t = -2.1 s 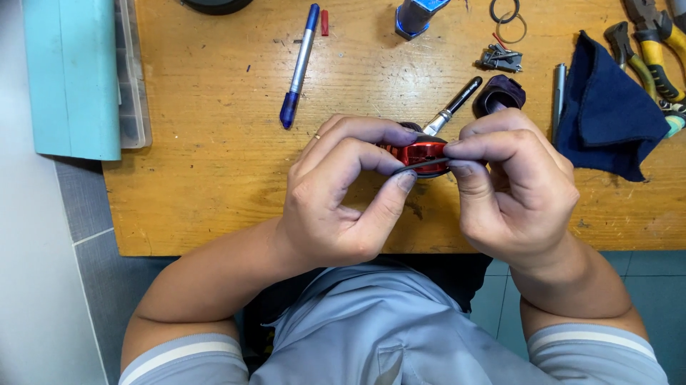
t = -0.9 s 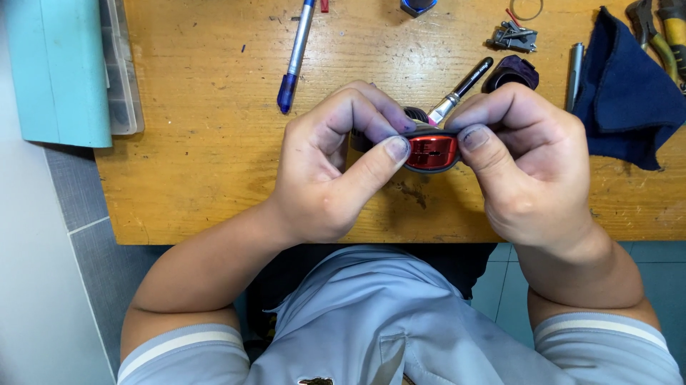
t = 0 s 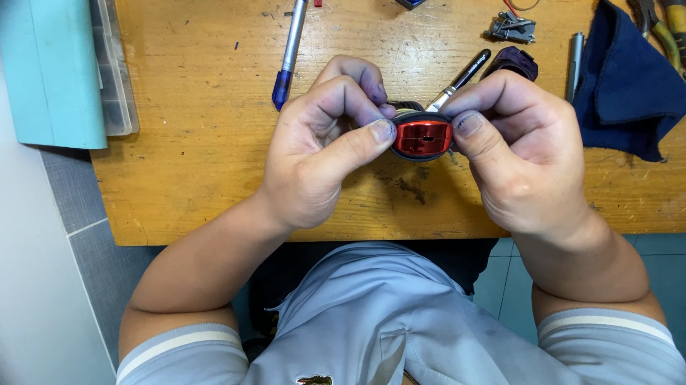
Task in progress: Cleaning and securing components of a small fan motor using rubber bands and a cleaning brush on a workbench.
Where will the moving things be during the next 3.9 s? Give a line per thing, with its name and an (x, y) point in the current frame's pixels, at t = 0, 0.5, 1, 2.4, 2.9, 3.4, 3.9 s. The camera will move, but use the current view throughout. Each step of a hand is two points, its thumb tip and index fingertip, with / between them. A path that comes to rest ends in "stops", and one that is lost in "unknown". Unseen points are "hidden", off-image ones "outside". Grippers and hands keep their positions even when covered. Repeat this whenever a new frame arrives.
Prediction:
small red and dark handheld fan: (414, 128) (414, 128) (413, 125) (393, 111) (378, 106) (436, 133) (449, 139)
black rubber ring: (422, 120) (420, 119) (419, 115) (381, 111) (358, 60) (370, 101) (380, 122)
left hand: (385, 131)/(377, 137) (384, 134)/(378, 137) (382, 128)/(375, 134) (400, 139)/(393, 76) (329, 64)/(363, 16) (335, 111)/(371, 58) (359, 149)/(381, 91)
right hand: (456, 115)/(449, 111) (454, 115)/(448, 110) (452, 112)/(448, 106) (460, 121)/(444, 92) (387, 197)/(406, 64) (505, 156)/(435, 110) (514, 135)/(449, 110)

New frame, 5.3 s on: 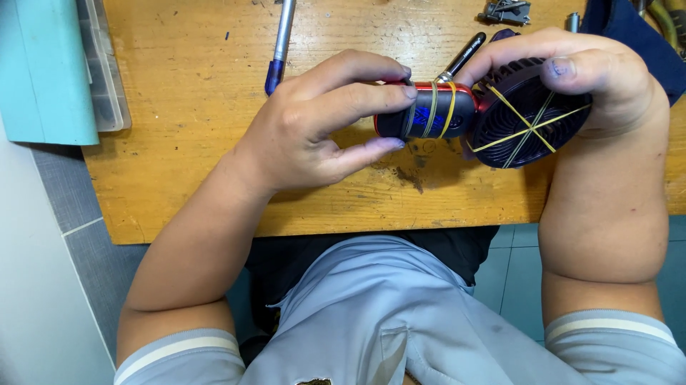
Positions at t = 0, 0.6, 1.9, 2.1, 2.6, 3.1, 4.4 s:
small red and dark handheld fan: (479, 111) (479, 110) (441, 61) (433, 58) (425, 62) (424, 62) (395, 88)
black rubber ring: (405, 115) (409, 108) (377, 50) (368, 50) (364, 56) (368, 59) hidden
left hand: (401, 140)/(407, 98) (396, 138)/(406, 74) (359, 78)/(367, 3) (354, 66)/(364, 5) (358, 62)/(360, 18) (362, 68)/(366, 24) (391, 112)/(405, 48)
right hand: (548, 82)/(465, 88) (555, 91)/(468, 82) (428, 113)/(457, 34) (406, 103)/(451, 30) (402, 96)/(443, 40) (402, 91)/(439, 41) outside

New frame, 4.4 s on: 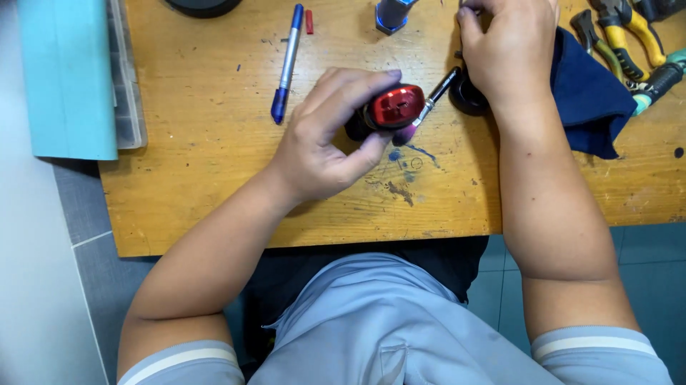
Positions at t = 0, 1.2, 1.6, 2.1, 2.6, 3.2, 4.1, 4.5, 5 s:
small red and dark handheld fan: (386, 111) (394, 106) (393, 98) (395, 102) (392, 97) stops
left hand: (384, 132)/(394, 78) (391, 130)/(400, 71) (386, 116)/(395, 63) (388, 124)/(391, 70) (381, 123)/(383, 63) (381, 114)/(385, 65) (381, 113)/(386, 70) (384, 120)/(385, 71) (385, 121)/(386, 74)
right hand: (466, 8)/(471, 12) (422, 116)/(420, 72) (414, 112)/(417, 66) (423, 118)/(418, 69) (408, 117)/(406, 77) (414, 112)/(405, 70) (410, 106)/(400, 73) (406, 112)/(401, 79) (404, 108)/(397, 85)

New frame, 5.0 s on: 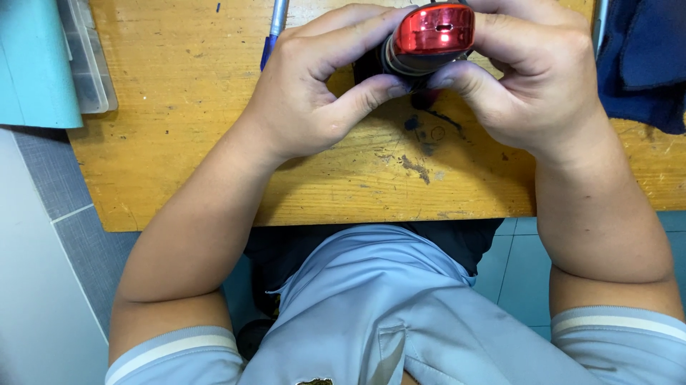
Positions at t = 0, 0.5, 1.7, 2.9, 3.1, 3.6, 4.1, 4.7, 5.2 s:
small red and dark handheld fan: (422, 47) (392, 47) (391, 69) (390, 71) (390, 70) (391, 59) (377, 67) (359, 76) (402, 55)
black rubber ring: hidden hidden (396, 48) (394, 55) (393, 56) (390, 44) (381, 38) (367, 57) (401, 84)
black rubber ring: hidden hidden (431, 16) (435, 15) (436, 18) (438, 5) (451, 8) (489, 12) (527, 6)
left hand: (404, 81)/(410, 15) (372, 12)/(392, 6) (373, 38)/(388, 33) (371, 44)/(382, 41) (367, 44)/(367, 62) (358, 42)/(388, 23) (348, 36)/(401, 32) (333, 26)/(422, 86) (425, 92)/(398, 29)
right hand: (432, 64)/(424, 31) (425, 61)/(434, 3) (418, 45)/(418, 47) (407, 51)/(403, 40) (410, 51)/(405, 45) (417, 52)/(410, 26) (440, 54)/(431, 32) (516, 26)/outside (539, 30)/(549, 19)

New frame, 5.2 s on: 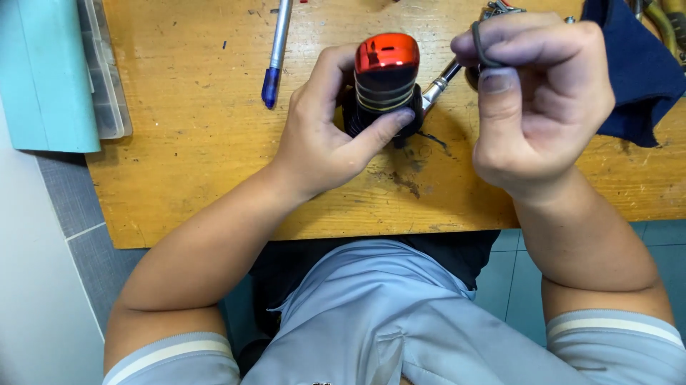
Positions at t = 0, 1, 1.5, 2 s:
small red and dark handheld fan: (384, 86) (406, 110) (400, 123) (400, 124)
left hand: (405, 117)/(378, 63) (410, 131)/(409, 85) (407, 147)/(408, 98) (405, 146)/(412, 94)
right hand: (493, 64)/(503, 55) (520, 49)/(519, 16) unknown

